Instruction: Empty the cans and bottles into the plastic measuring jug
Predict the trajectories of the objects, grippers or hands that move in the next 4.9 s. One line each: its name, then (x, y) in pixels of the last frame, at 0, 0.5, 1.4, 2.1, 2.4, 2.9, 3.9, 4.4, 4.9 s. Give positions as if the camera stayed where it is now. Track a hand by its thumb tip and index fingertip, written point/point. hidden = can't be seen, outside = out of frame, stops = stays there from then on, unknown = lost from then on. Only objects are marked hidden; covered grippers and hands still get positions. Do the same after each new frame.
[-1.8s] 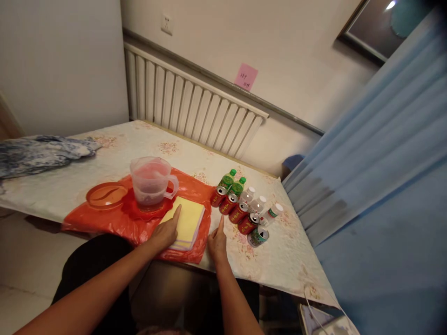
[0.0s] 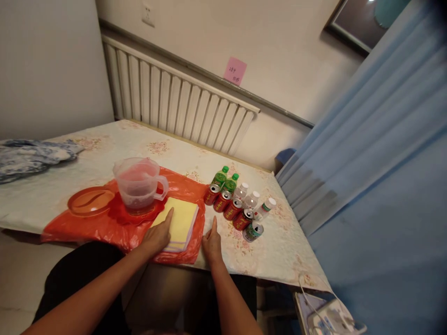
teal drink can: (253, 232) (253, 232) (253, 233) (204, 231) (190, 228) (188, 210) (170, 168) (162, 163) (154, 162)
left hand: (165, 232)/(170, 209) (170, 227)/(172, 218) (175, 257)/(179, 252) (196, 250)/(198, 225) (187, 241)/(190, 221) (179, 226)/(185, 210) (167, 216)/(177, 210) (165, 213)/(175, 208) (162, 211)/(173, 207)
right hand: (207, 238)/(215, 217) (234, 237)/(236, 227) (247, 234)/(255, 228) (198, 240)/(211, 223) (186, 242)/(194, 218) (180, 221)/(188, 201) (168, 176)/(170, 160) (162, 170)/(160, 155) (158, 169)/(153, 153)

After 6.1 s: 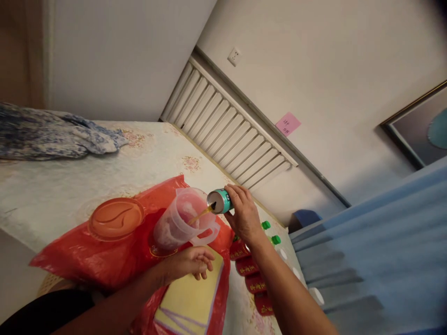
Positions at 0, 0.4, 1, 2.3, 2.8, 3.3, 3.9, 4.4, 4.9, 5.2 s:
teal drink can: (220, 201) (220, 201) (217, 200) hidden hidden (164, 196) stops
red can with black rim: (264, 304) (264, 304) (264, 304) (264, 304) (264, 304) (264, 304) (264, 304) (270, 303) (269, 305) (259, 264)
left hand: (208, 269)/(213, 261) (207, 268)/(212, 262) (208, 269)/(212, 263) (206, 284)/(213, 273) unknown

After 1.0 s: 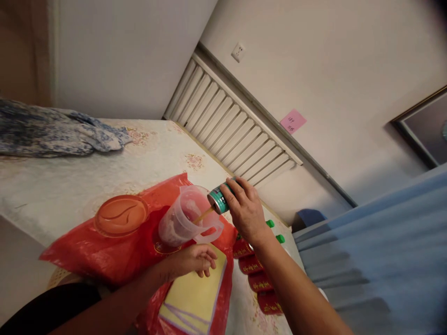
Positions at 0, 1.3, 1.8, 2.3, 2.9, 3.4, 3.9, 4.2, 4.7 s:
teal drink can: (221, 198) hidden hidden (168, 193) stops
red can with black rim: (269, 302) (269, 302) (269, 302) (269, 302) (269, 302) (277, 300) (277, 303) (267, 263) (236, 208)
left hand: (212, 266)/(215, 260) (210, 282)/(216, 271) unknown

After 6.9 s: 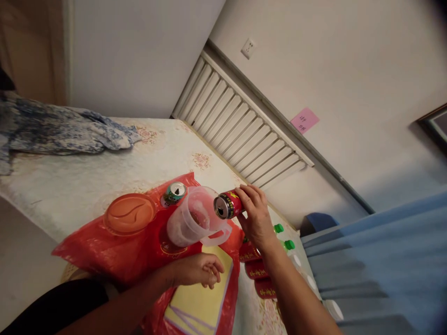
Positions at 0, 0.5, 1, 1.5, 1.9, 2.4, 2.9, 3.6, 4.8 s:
red can with black rim: (230, 204) (214, 188) (204, 187) (194, 186) stops
red drink can: (265, 288) (265, 288) (265, 288) (265, 288) (265, 288) (275, 282) (274, 288) (246, 213) (234, 202)
left hand: (213, 286)/(222, 275) (213, 289)/(221, 276) (216, 292)/(224, 279) (217, 282)/(225, 273) (225, 283)/(227, 276) (225, 284)/(227, 278) (226, 284)/(228, 278) (218, 286)/(224, 277) (214, 283)/(223, 276)
right hand: (237, 206)/(234, 190) (209, 195)/(213, 190) unknown

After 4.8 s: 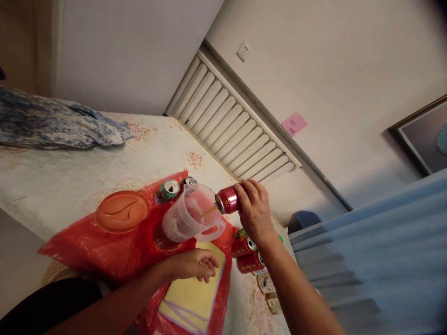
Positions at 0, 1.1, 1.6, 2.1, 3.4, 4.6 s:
red drink can: (228, 199) (222, 191) (211, 187) (202, 184) stops
red drink can: (249, 262) (249, 262) (249, 262) (249, 262) (256, 259) (238, 205)
right hand: (241, 198)/(232, 184) (214, 198)/(218, 193) unknown

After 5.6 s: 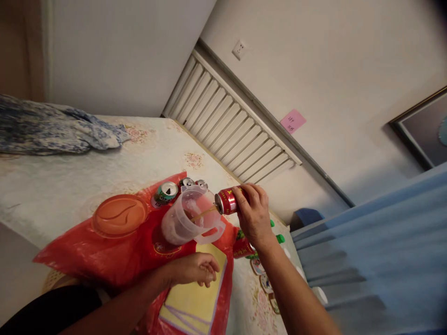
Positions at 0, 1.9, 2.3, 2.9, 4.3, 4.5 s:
red drink can: (229, 200) hidden (213, 191) stops
red drink can: (243, 248) (243, 248) (243, 248) (248, 247) (243, 211) (236, 204)

